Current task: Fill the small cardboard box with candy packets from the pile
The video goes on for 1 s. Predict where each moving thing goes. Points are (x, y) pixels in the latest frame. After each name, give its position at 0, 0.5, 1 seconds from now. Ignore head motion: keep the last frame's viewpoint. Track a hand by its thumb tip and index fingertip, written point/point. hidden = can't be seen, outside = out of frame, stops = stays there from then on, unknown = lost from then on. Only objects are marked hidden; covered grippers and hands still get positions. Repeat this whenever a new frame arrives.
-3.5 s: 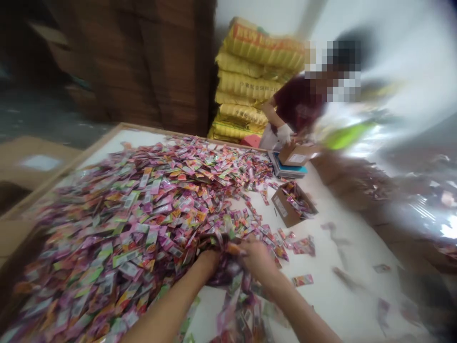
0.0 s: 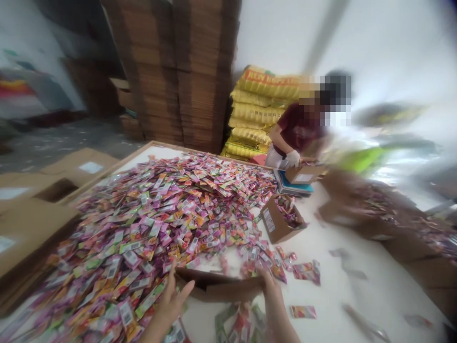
small brown cardboard box: (220, 286) (224, 296) (221, 314)
left hand: (190, 278)/(181, 260) (188, 277)/(182, 263) (198, 312)/(194, 292)

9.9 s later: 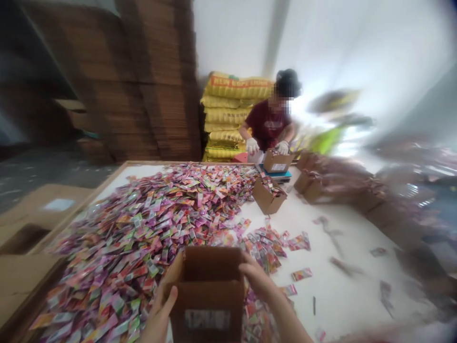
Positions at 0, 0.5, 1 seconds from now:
small brown cardboard box: (208, 295) (199, 317) (188, 342)

